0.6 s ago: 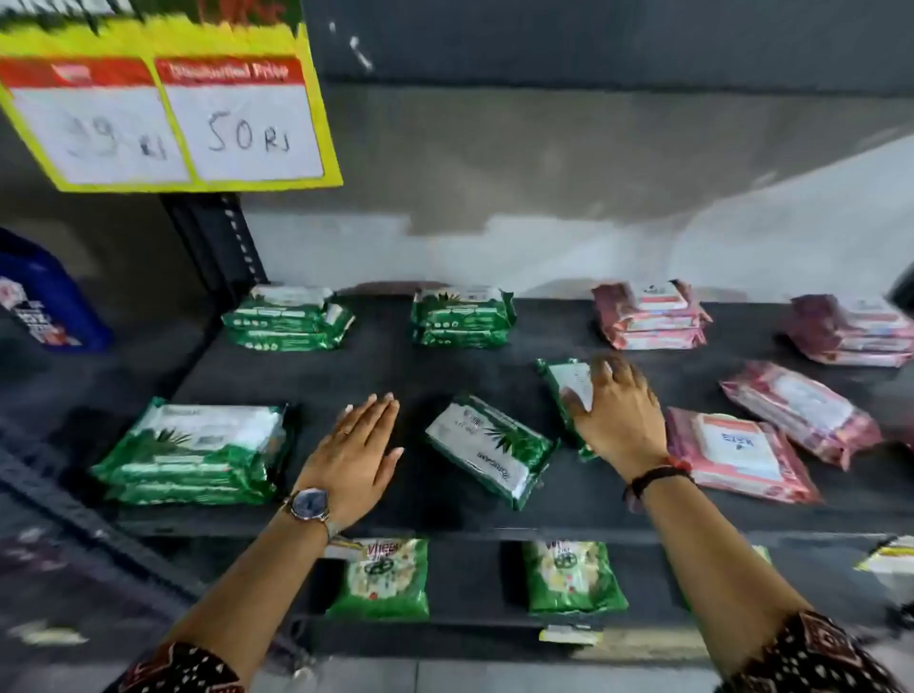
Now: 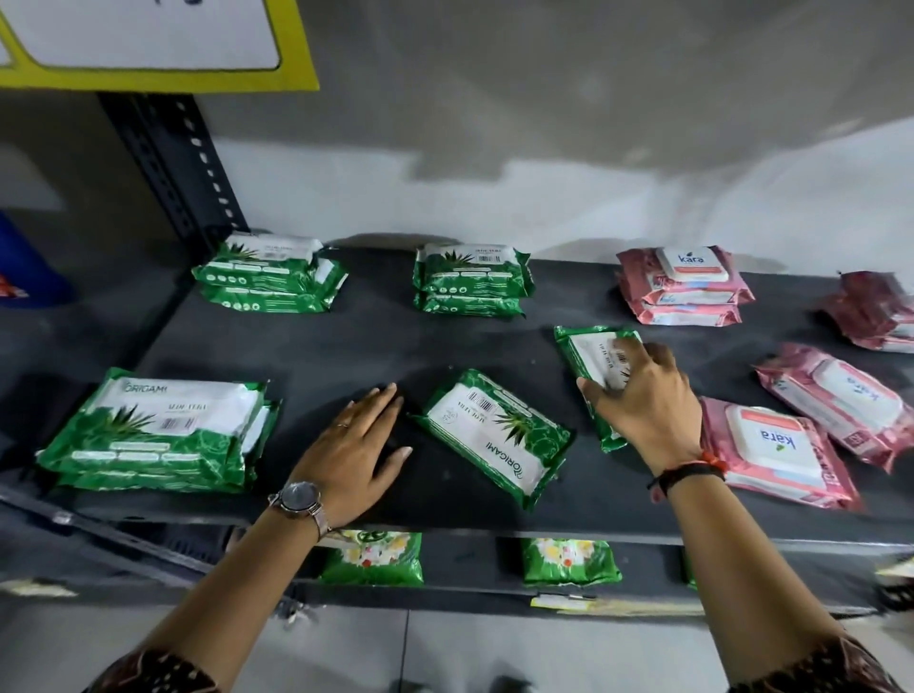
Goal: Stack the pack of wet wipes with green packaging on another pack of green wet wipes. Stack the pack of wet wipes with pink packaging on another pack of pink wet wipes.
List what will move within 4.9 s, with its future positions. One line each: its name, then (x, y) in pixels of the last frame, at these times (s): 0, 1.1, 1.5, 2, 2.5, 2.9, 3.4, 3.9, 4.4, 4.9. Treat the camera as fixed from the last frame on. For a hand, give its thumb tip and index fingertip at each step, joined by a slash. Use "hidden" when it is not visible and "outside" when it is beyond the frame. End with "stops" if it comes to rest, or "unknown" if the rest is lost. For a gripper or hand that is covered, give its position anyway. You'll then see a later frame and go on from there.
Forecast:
green wet wipes pack: (611, 383) (491, 419) (497, 412) (494, 412) (488, 405) (495, 395) (481, 414) (480, 417) stops
green wet wipes pack: (494, 436) (494, 436) (506, 438) (500, 433) (502, 432) (500, 431) (481, 447) (480, 452) (465, 452) (465, 452)
left hand: (409, 443)/(401, 389) (419, 411)/(380, 404) (469, 380)/(458, 384) (495, 404)/(458, 390) (465, 410)/(411, 404) (456, 376)/(441, 377) (438, 400)/(421, 391) (427, 392)/(409, 376) (668, 409)/(651, 350) (657, 447)/(640, 392)
right hand: (581, 383)/(614, 346) (511, 366)/(500, 364) (515, 383)/(513, 397) (513, 354)/(514, 341) (525, 354)/(512, 363) (556, 366)/(537, 364) (534, 402)/(516, 401) (539, 407)/(532, 401) (770, 359)/(774, 345) (816, 397)/(832, 352)

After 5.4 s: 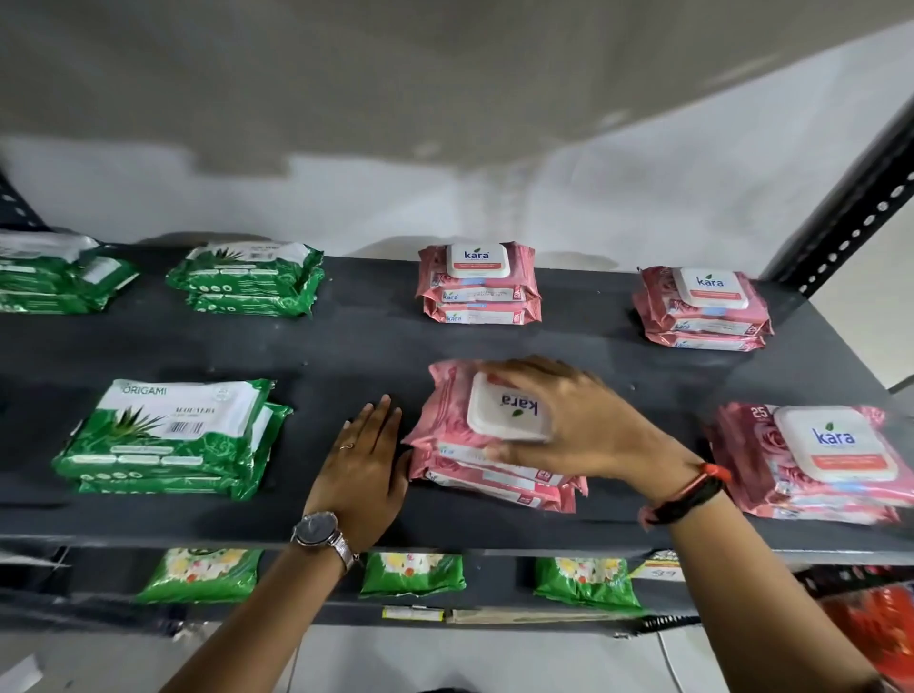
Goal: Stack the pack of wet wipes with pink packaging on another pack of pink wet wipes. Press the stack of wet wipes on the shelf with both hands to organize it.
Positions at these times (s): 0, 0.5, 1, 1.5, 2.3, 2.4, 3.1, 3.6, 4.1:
left hand: (410, 450)/(397, 406) (387, 450)/(362, 431) (446, 370)/(412, 383) (500, 422)/(495, 413) (438, 395)/(412, 390) (435, 393)/(416, 394) (444, 403)/(450, 396) (378, 379)/(354, 338) (225, 373)/(226, 329)
right hand: (480, 455)/(476, 367) (508, 383)/(492, 364) (519, 402)/(517, 427) (526, 360)/(515, 363) (557, 399)/(541, 419) (568, 396)/(557, 411) (557, 404)/(539, 405) (542, 377)/(561, 353) (441, 375)/(469, 337)

